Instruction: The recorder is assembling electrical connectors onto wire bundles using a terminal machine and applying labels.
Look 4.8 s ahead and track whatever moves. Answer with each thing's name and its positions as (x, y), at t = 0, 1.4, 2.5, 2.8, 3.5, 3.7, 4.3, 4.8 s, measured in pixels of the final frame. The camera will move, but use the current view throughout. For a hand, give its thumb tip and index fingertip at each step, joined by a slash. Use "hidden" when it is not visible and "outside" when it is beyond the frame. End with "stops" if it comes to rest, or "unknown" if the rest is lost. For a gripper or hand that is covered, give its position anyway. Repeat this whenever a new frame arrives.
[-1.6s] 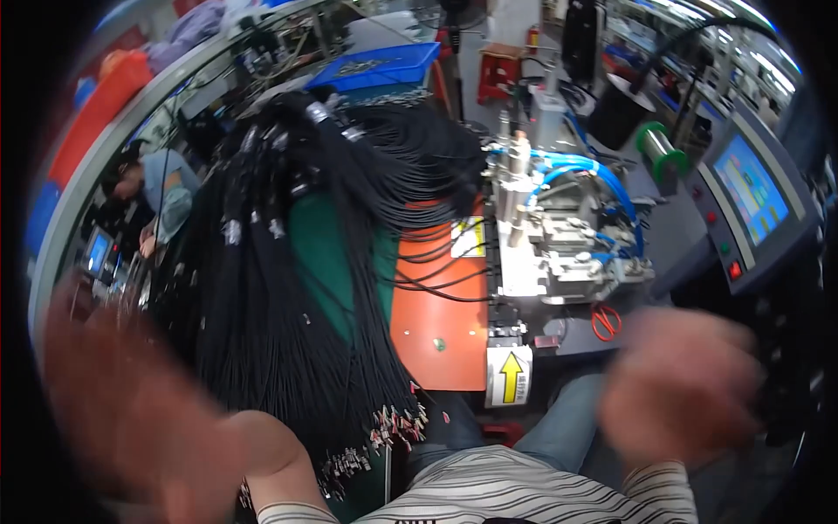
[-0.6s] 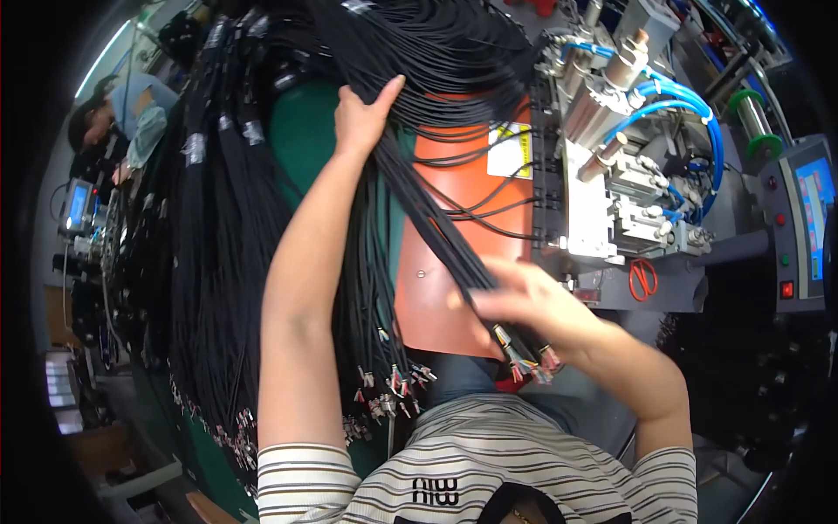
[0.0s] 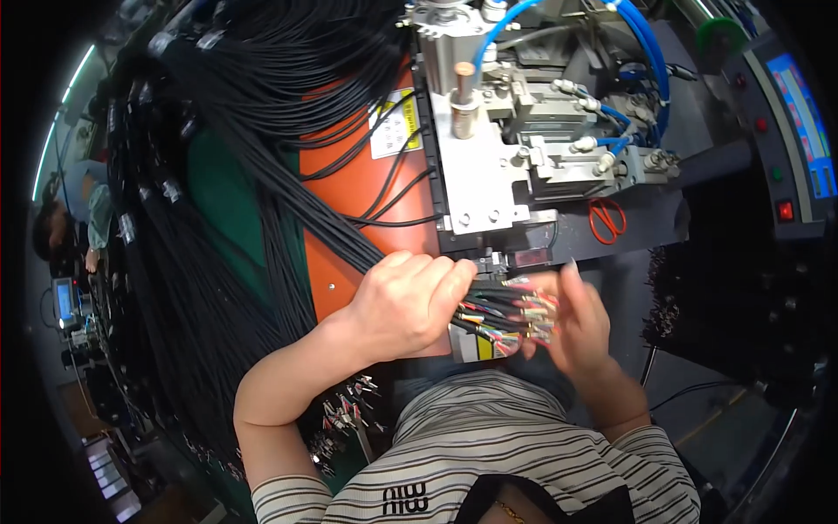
bundle of black cables with colored wire ends: (314, 214) (534, 166) (495, 172) (481, 180) (481, 173) (480, 172) (484, 161) (478, 173)
left hand: (460, 302)/(468, 271) (585, 251)/(591, 233) (564, 271)/(567, 241) (549, 274)/(562, 239) (543, 257)/(562, 222) (545, 253)/(562, 218) (545, 239)/(560, 212) (548, 245)/(559, 221)
right hand: (546, 302)/(511, 260) (615, 218)/(594, 225) (587, 234)/(577, 228) (576, 236)/(581, 234) (569, 224)/(572, 222) (569, 222)/(571, 219) (567, 216)/(568, 209) (566, 226)/(569, 221)

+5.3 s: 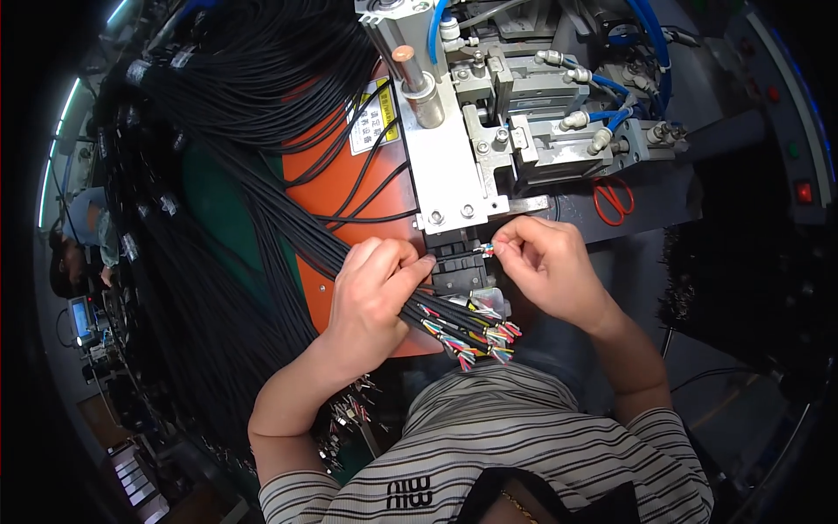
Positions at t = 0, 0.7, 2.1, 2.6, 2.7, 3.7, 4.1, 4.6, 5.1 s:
bundle of black cables with colored wire ends: (295, 223) (313, 229) (308, 218) (326, 220) (330, 218) (315, 211) (288, 234) (295, 232) (303, 232)
left hand: (404, 290)/(425, 260) (484, 296)/(487, 282) (465, 323)/(469, 298) (467, 295)/(486, 247) (469, 292)/(487, 247) (451, 284)/(477, 244) (424, 281)/(429, 250) (463, 304)/(471, 273) (480, 293)/(472, 282)
right hand: (500, 250)/(502, 244) (507, 260)/(492, 258) (505, 281)/(493, 275) (510, 254)/(516, 251) (509, 252)/(514, 248) (508, 242)/(508, 233) (504, 288)/(493, 266) (505, 275)/(489, 266) (491, 305)/(490, 253)

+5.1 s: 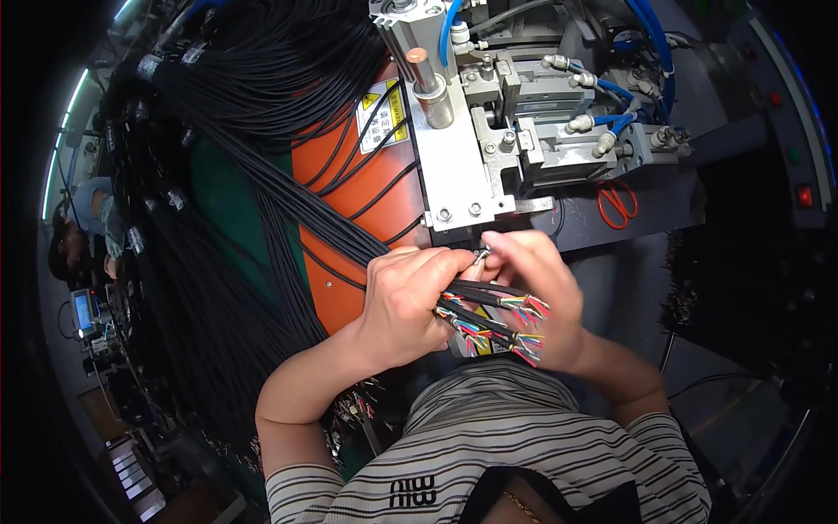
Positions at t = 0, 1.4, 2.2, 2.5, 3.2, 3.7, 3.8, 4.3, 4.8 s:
bundle of black cables with colored wire ends: (317, 219) (331, 213) (324, 201) (304, 215) (307, 232) (320, 241) (322, 237) (324, 236) (320, 226)
left hand: (477, 277)/(470, 266) (466, 280)/(487, 241) (444, 268)/(465, 237) (420, 267)/(443, 231) (457, 293)/(478, 257) (484, 302)/(496, 266) (469, 293)/(492, 264) (484, 294)/(495, 266) (486, 288)/(487, 271)
right hand: (487, 288)/(486, 239) (509, 245)/(511, 239) (509, 233)/(511, 227) (520, 257)/(511, 241) (510, 257)/(495, 248) (510, 281)/(497, 267) (512, 278)/(500, 264) (512, 265)/(501, 262) (506, 269)/(496, 235)

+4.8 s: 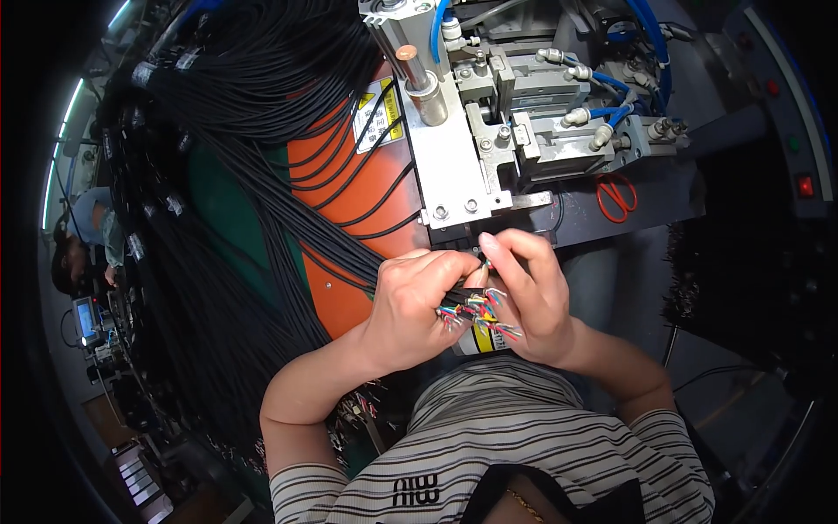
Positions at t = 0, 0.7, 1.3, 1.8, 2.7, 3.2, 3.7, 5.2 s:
bundle of black cables with colored wire ends: (312, 233) (322, 225) (323, 230) (337, 217) (325, 246) (309, 245) (305, 243) (307, 262)
left hand: (478, 291)/(477, 274) (491, 299)/(486, 284) (468, 288)/(487, 242) (477, 279)/(504, 229) (477, 288)/(488, 257) (458, 292)/(478, 250) (438, 286)/(462, 251) (462, 299)/(471, 279)
right hand: (497, 271)/(484, 238) (518, 271)/(500, 261) (513, 245)/(516, 242) (516, 232)/(516, 225) (512, 252)/(512, 248) (498, 246)/(499, 235) (495, 244)/(500, 239) (495, 273)/(488, 250)

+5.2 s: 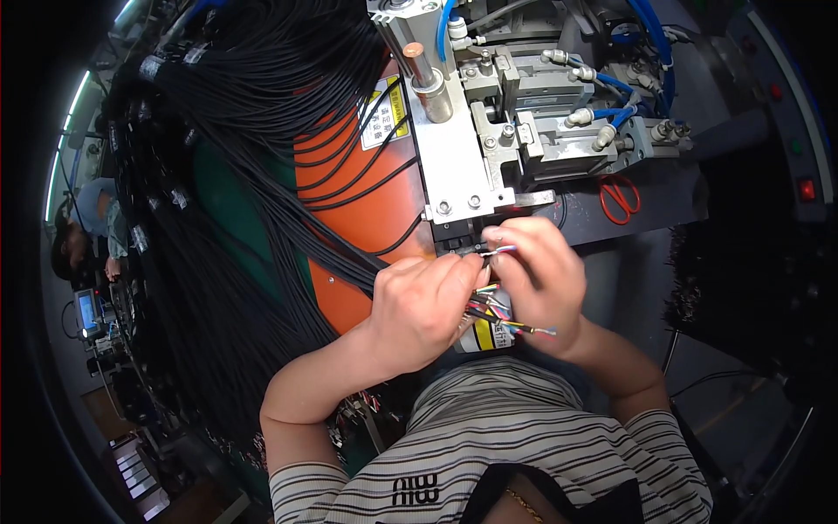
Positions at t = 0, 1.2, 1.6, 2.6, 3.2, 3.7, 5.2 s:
bundle of black cables with colored wire ends: (309, 238) (307, 222) (307, 228) (321, 222) (298, 221) (287, 255) (304, 227)
left hand: (464, 280)/(474, 259) (474, 275)/(468, 289) (460, 289)/(468, 269) (468, 260)/(482, 229) (420, 266)/(441, 237) (433, 296)/(438, 277) (470, 265)/(466, 259)
right hand: (498, 253)/(492, 228) (504, 253)/(489, 244) (498, 250)/(497, 244) (505, 230)/(507, 224) (510, 232)/(514, 224) (476, 274)/(465, 259) (494, 250)/(472, 236)

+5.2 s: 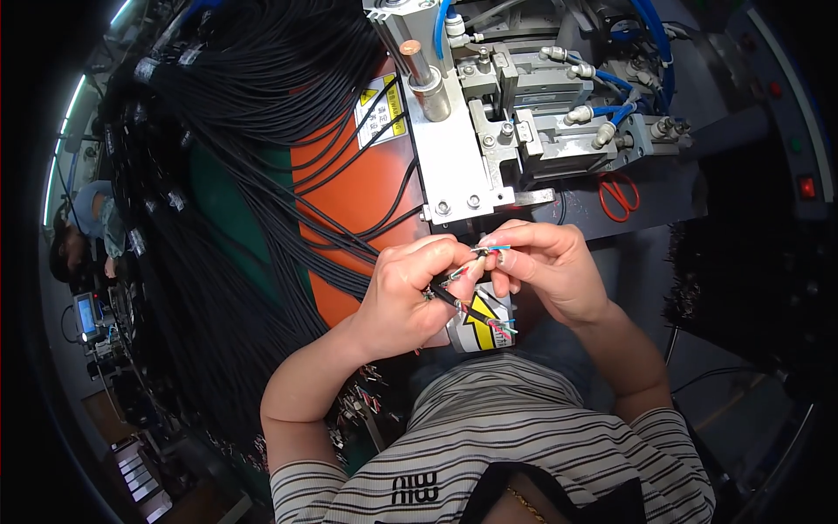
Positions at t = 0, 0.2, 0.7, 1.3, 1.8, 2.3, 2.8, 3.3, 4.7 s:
bundle of black cables with colored wire ends: (304, 236) (304, 237) (306, 238) (310, 232) (327, 231) (314, 227) (288, 257) (287, 254) (300, 236)
left hand: (473, 273)/(469, 267) (474, 281)/(469, 278) (474, 293)/(464, 287) (454, 281)/(478, 241) (470, 284)/(494, 243) (465, 278)/(488, 240) (443, 291)/(448, 265) (453, 287)/(461, 261) (457, 282)/(470, 244)
right hand: (498, 257)/(475, 244) (497, 257)/(482, 246) (498, 269)/(494, 256) (505, 244)/(507, 238) (515, 246)/(515, 240) (522, 236)/(523, 232) (471, 291)/(462, 274) (497, 264)/(482, 242) (501, 246)/(506, 245)

